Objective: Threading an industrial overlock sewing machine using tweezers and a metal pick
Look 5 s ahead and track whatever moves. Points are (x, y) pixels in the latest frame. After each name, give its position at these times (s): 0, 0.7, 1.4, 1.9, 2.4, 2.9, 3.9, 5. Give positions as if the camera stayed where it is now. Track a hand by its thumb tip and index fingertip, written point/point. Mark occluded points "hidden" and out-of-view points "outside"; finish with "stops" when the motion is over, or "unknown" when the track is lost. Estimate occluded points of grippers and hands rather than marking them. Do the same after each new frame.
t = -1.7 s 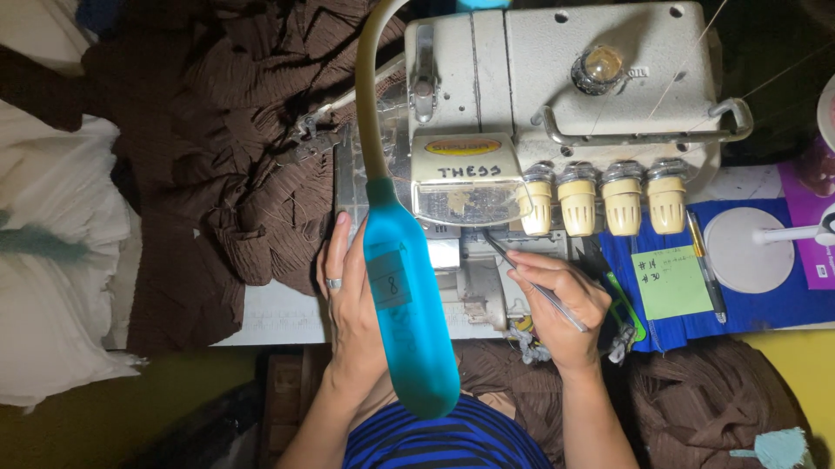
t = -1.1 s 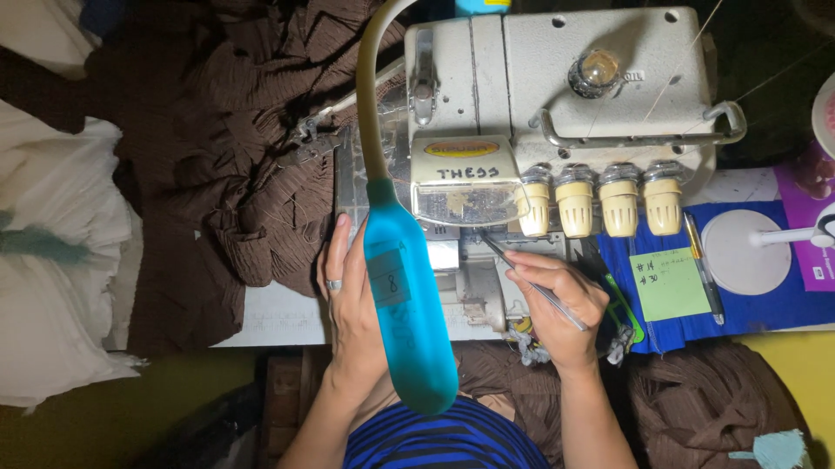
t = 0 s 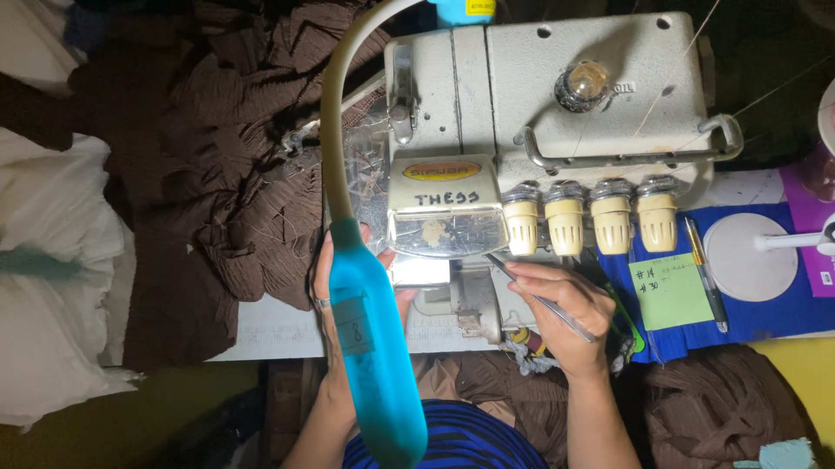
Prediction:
metal tweezers: (540, 298) (537, 297) (532, 296) (524, 295) (544, 313) (550, 337) (556, 346) (555, 357)
left hand: (414, 289)/(351, 242) (415, 296)/(333, 243) (412, 294)/(368, 251) (388, 295)/(351, 242) (421, 304)/(406, 268) (473, 332)/(479, 306) (473, 317)/(464, 304) (442, 319)/(406, 348)
right hand: (506, 288)/(518, 282) (502, 286)/(514, 282) (498, 286)/(511, 281) (490, 286)/(502, 279) (517, 311)/(532, 310) (539, 344)/(555, 336) (537, 347)/(550, 340) (517, 353)/(540, 350)

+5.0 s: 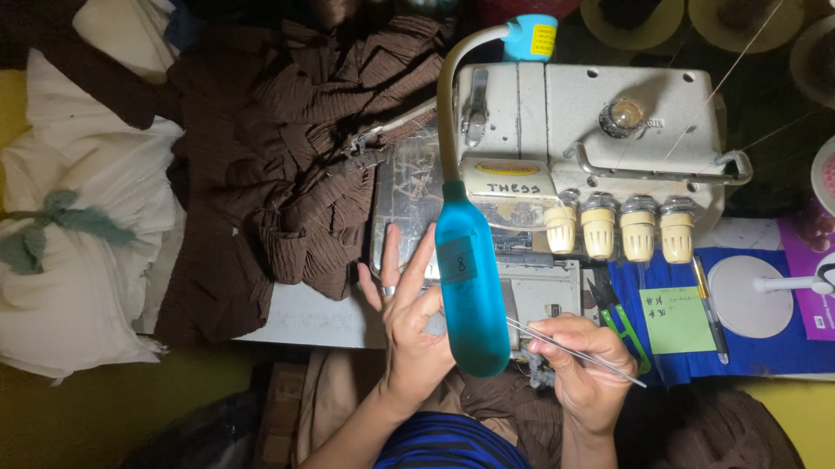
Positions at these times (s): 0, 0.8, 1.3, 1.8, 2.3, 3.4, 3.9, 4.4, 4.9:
metal tweezers: (575, 352) (567, 354) (563, 348) (564, 303) (571, 300) (565, 294) stops
turquoise gooseneck lamp: (470, 281) (470, 281) (470, 281) (470, 281) (569, 290) (489, 302) stops
left hand: (478, 305)/(444, 327) (479, 304)/(463, 305) (469, 297)/(455, 263) (370, 296)/(355, 344) (533, 352)/(541, 382) (424, 272)/(393, 221) (408, 273)/(377, 228) (418, 269)/(379, 223) (411, 276)/(385, 225)
right hand: (539, 347)/(562, 343) (530, 348)/(554, 345) (540, 341)/(557, 342) (544, 295)/(553, 299) (536, 294)/(555, 292) (528, 288)/(547, 282) (524, 288)/(543, 279) stops

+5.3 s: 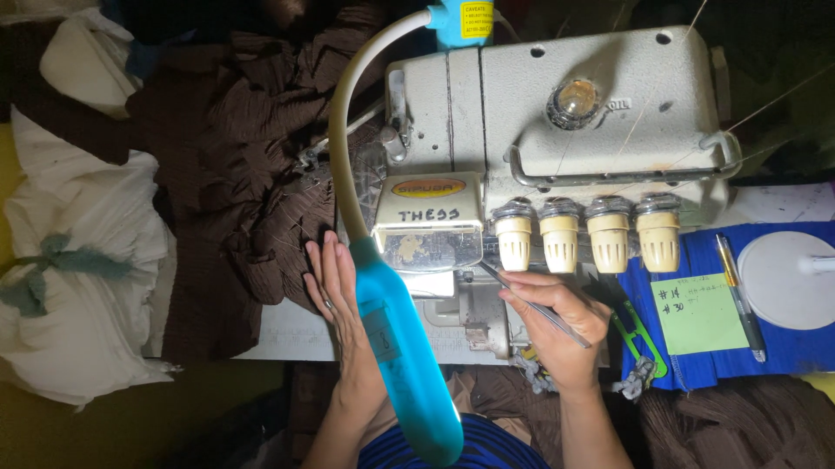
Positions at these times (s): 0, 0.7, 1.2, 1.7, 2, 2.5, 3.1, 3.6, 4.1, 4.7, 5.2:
metal tweezers: (535, 305) (540, 304) (539, 303) (538, 303) (538, 304) (536, 301) (532, 311) (534, 307) (537, 305) (529, 307) (516, 312)
left hand: (354, 305)/(337, 251) (353, 305)/(337, 250) (373, 298)/(335, 247) (365, 300)/(335, 246) (351, 303)/(336, 244) (368, 304)/(336, 246) (369, 291)/(343, 246) (367, 289)/(342, 248) (370, 291)/(342, 249) stops
right hand: (496, 299)/(513, 293) (503, 299)/(519, 296) (504, 297)/(517, 293) (501, 297)/(517, 293) (499, 297)/(515, 292) (499, 297)/(516, 289) (490, 302)/(509, 295) (494, 298)/(511, 291) (498, 296)/(514, 290) (490, 298)/(507, 291) (478, 297)/(489, 294)

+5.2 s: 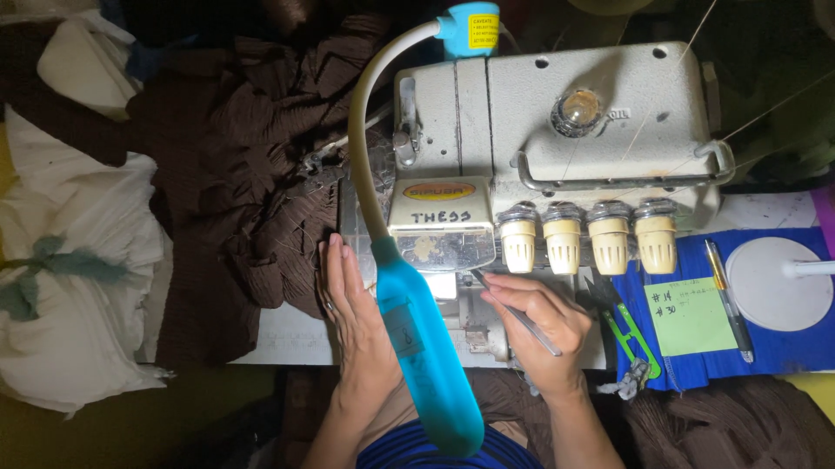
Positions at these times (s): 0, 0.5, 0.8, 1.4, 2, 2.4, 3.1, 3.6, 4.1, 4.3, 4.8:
metal tweezers: (517, 313) (550, 326) (554, 334) (551, 328) (559, 328) (575, 338) (542, 333) (530, 342) hidden hidden hidden
left hand: (371, 297)/(347, 250) (470, 319)/(467, 283) (467, 313)/(474, 312) (471, 303)/(443, 275) (456, 318)/(447, 333) (409, 318)/(417, 351) (533, 444)/(541, 433) (464, 380)/(454, 390) (458, 384)/(456, 392) (461, 383)/(455, 393) (453, 377)/(450, 385)
right hand: (480, 298)/(491, 295) (536, 330)/(549, 328) (539, 338)/(552, 335) (537, 332)/(547, 325) (535, 329)/(548, 325) (580, 329)/(562, 337) (494, 357)/(494, 322) (518, 352)/(511, 334) (482, 272)/(490, 275) (482, 271)/(488, 274) (485, 289)/(474, 291)

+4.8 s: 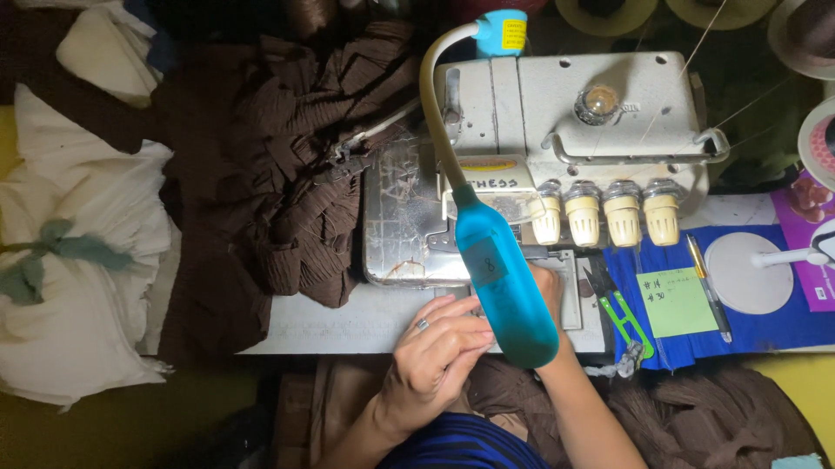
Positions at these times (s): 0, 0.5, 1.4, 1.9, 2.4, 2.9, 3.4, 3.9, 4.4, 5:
metal tweezers: hidden hidden hidden (569, 315) (552, 336) (579, 331) (585, 312) (577, 326) (613, 328) (606, 327)
left hand: (482, 342)/(481, 348) (529, 429)/(551, 428) (498, 335)/(497, 351) (465, 323)/(480, 332) (476, 317)/(480, 333) (488, 313)/(481, 327) (479, 309)/(478, 326) (486, 311)/(484, 326) (494, 314)/(489, 333) (508, 304)/(512, 299)
right hand: (503, 268)/(493, 270) (491, 337)/(481, 324) (506, 320)/(501, 314) (546, 298)/(521, 340) (521, 323)/(537, 351) (524, 321)/(522, 320) (559, 302)/(518, 313) (523, 320)/(518, 327) (570, 313)/(544, 304) (598, 338)/(610, 323)

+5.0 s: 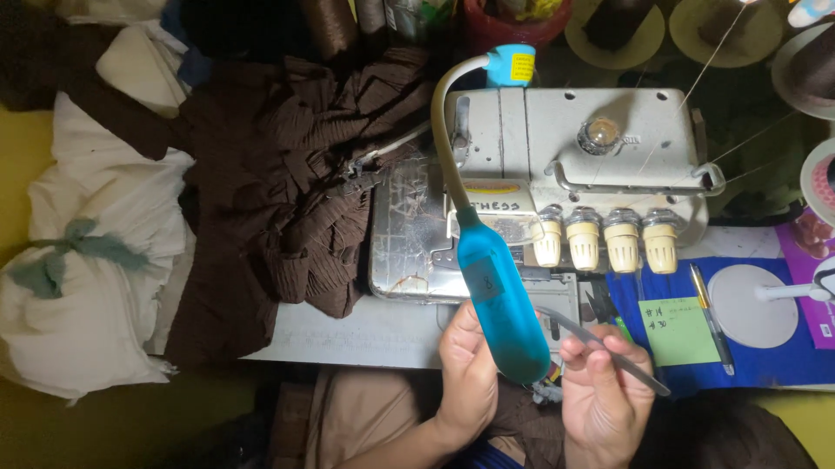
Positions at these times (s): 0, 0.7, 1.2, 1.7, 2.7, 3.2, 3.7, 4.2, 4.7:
metal tweezers: (605, 349) (595, 349) (563, 325) (541, 309) stops
left hand: (509, 320)/(512, 316) (521, 322)/(520, 311) (475, 373)/(469, 350) (410, 326)/(390, 304) stops
right hand: (597, 360)/(609, 346) (581, 353)/(590, 333) (539, 316)/(551, 315) (521, 296)/(531, 303) (522, 297)/(531, 304) (520, 293)/(529, 297) stops

